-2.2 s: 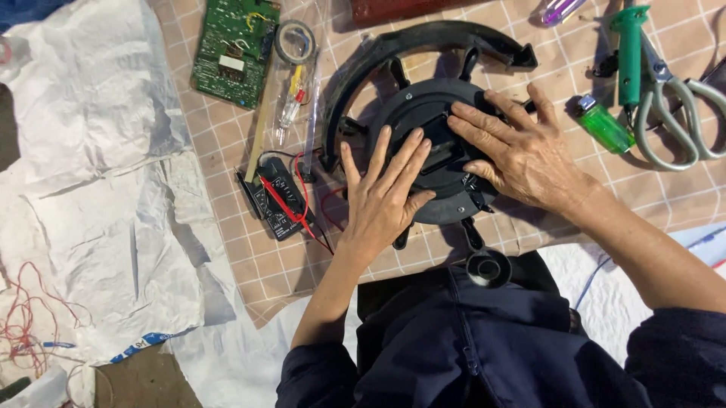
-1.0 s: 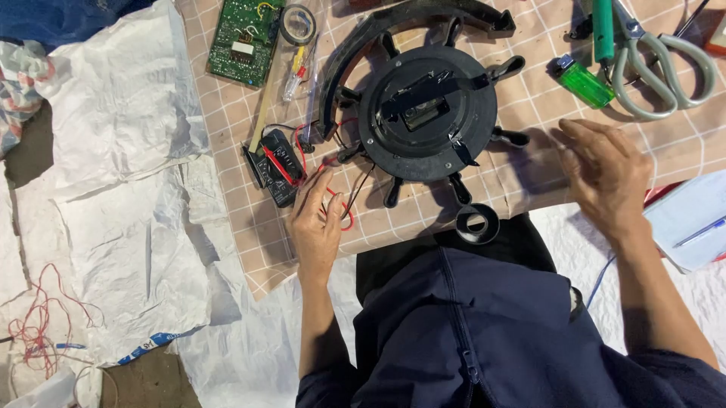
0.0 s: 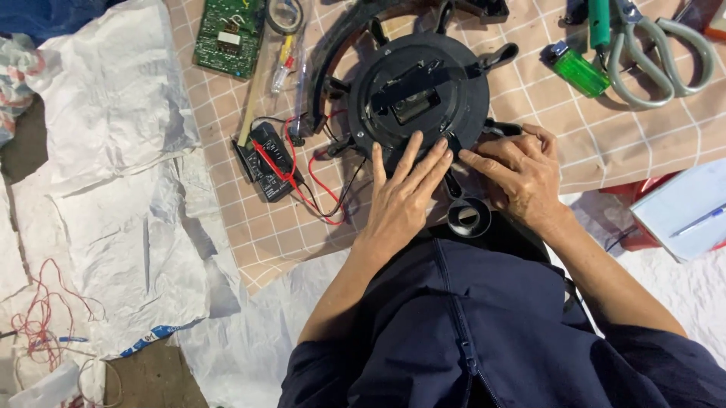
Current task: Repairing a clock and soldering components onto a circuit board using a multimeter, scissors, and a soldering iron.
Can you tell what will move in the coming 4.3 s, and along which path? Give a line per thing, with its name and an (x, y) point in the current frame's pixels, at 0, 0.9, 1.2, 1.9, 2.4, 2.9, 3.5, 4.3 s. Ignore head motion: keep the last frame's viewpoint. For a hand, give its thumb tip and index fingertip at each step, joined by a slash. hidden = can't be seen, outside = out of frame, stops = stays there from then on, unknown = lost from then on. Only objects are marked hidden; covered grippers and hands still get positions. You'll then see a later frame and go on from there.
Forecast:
ship-wheel and anchor clock: (417, 96) (417, 96) (415, 103) (405, 99) (400, 69) (331, 1) (360, 62) (411, 100)
left hand: (428, 178)/(449, 150) (376, 164)/(408, 128) (371, 162)/(402, 130) (352, 119)/(397, 124) (375, 89)/(385, 60) (282, 50)/(263, 54) (312, 100)/(313, 68) (354, 109)/(364, 100)
right hand: (481, 164)/(461, 154) (491, 143)/(498, 104) (497, 130)/(494, 107) (493, 129)/(493, 108) (544, 93)/(537, 67) (564, 89)/(546, 82) (546, 95)/(533, 88) (464, 130)/(469, 81)

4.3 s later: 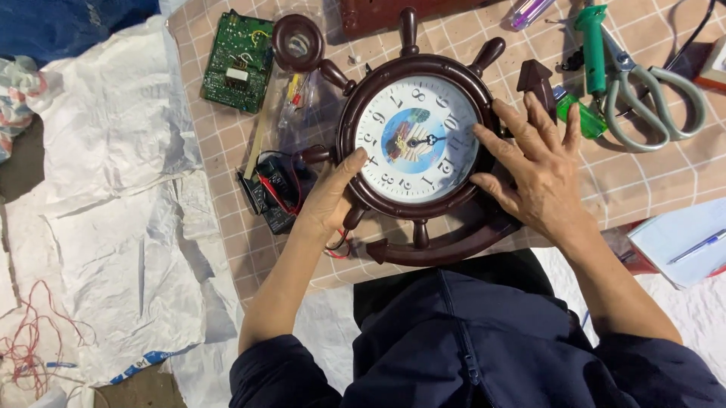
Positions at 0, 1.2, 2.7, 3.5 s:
ship-wheel and anchor clock: (416, 141) (402, 132) (415, 139) (415, 148)
left hand: (363, 153)/(371, 140) (355, 167)/(359, 136) (368, 188)/(367, 139) (367, 198)/(362, 146)
right hand: (470, 174)/(474, 128) (549, 136)/(551, 92) (514, 185)/(507, 146) (516, 184)/(508, 145)

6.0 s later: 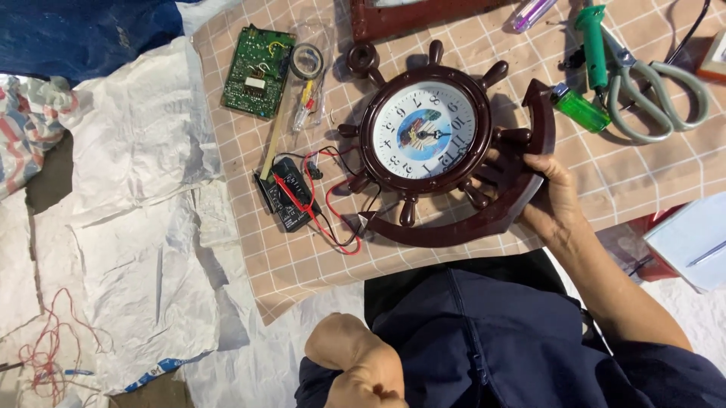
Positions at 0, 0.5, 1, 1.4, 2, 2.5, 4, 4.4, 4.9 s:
ship-wheel and anchor clock: (424, 134) (424, 134) (425, 132) (432, 134) (439, 120) (409, 126) outside stops
right hand: (511, 143)/(502, 134) (510, 146)/(503, 136) (521, 154)/(503, 132) (517, 148)/(509, 138) (539, 160)/(526, 133) (509, 144)/(497, 121) (526, 103)/(518, 101) (504, 111)/(505, 102) (313, 206)/(301, 194)

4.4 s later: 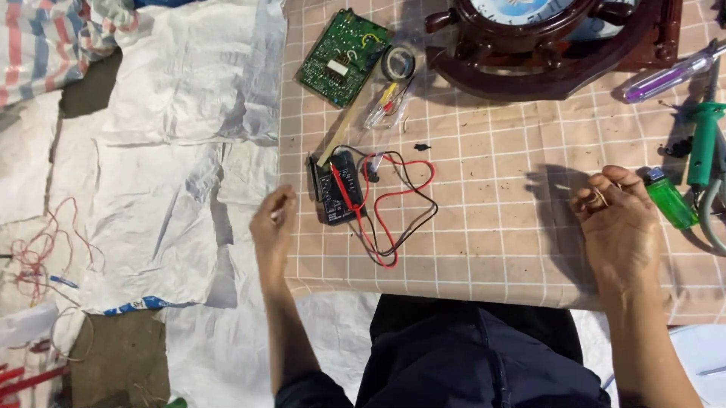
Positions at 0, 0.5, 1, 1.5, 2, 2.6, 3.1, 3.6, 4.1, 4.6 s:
black multimeter: (339, 188) (339, 188) (350, 195) (385, 199) (386, 197) (386, 197) (389, 201) (329, 186) stops
red test probe with lead: (341, 187) (341, 187) (363, 187) (392, 195) (409, 181) (633, 128) (635, 124) (684, 131) (659, 126) (619, 133)
black test probe with lead: (314, 179) (314, 179) (314, 179) (314, 179) (327, 192) (323, 139) stops
left hand: (293, 198)/(289, 184) (305, 192)/(305, 192) (300, 191)/(300, 190) (306, 186)/(305, 185) (333, 192)/(333, 187) (356, 194)/(331, 166) (405, 244)/(373, 168) (325, 215)/(316, 179) (338, 201)/(346, 185) (343, 197)/(344, 194)
right hand: (603, 182)/(608, 175) (375, 214)/(367, 199) (377, 204)/(371, 183) (403, 207)/(409, 193) (432, 181)/(434, 184) (624, 158)/(625, 164) (621, 157)/(623, 161) (670, 156)/(672, 160) (642, 161)/(645, 167) (609, 166)/(611, 171)

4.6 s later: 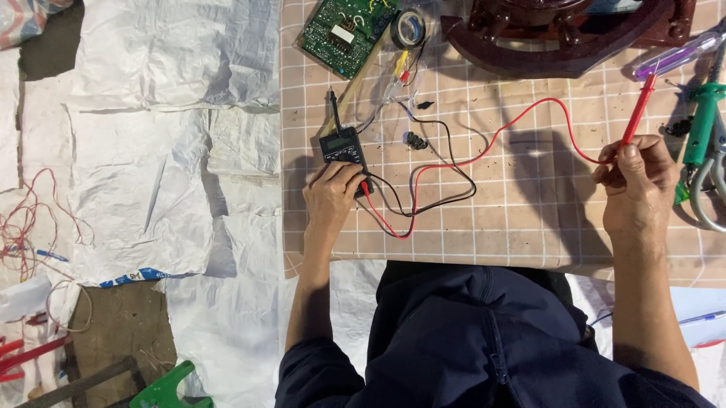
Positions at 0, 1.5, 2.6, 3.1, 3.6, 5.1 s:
black multimeter: (344, 161) (358, 164) stops
red test probe with lead: (639, 111) (409, 143) (418, 127) (327, 72) (331, 95) (363, 121)
black test probe with lead: (336, 112) (214, 30) outside hidden hidden (503, 140)
left hand: (358, 172)/(360, 169) (256, 94)/(277, 87) (436, 122)/(410, 137) (346, 85)/(344, 85) (332, 105)/(333, 100) (490, 169)/(493, 159)
right hand: (626, 145)/(627, 149) (429, 160)/(433, 154) outside unknown

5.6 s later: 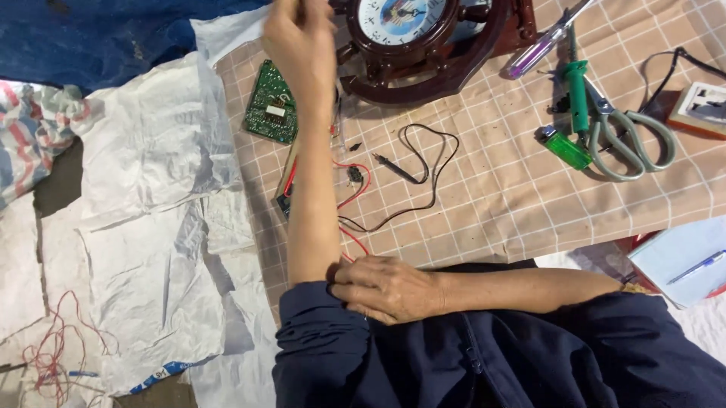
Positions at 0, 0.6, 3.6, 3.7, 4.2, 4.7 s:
long brown circuit board: hidden hidden hidden (574, 14) (453, 177) (440, 199)
left hand: outside/(319, 17) (299, 29)/(305, 20) (392, 221)/(397, 214) (402, 217)/(408, 210) (385, 198)/(375, 219) (390, 198)/(410, 181)
right hand: (348, 308)/(334, 290) (342, 306)/(341, 283) outside (647, 21)/(669, 10) (507, 168)/(488, 138) (502, 152)/(470, 150)

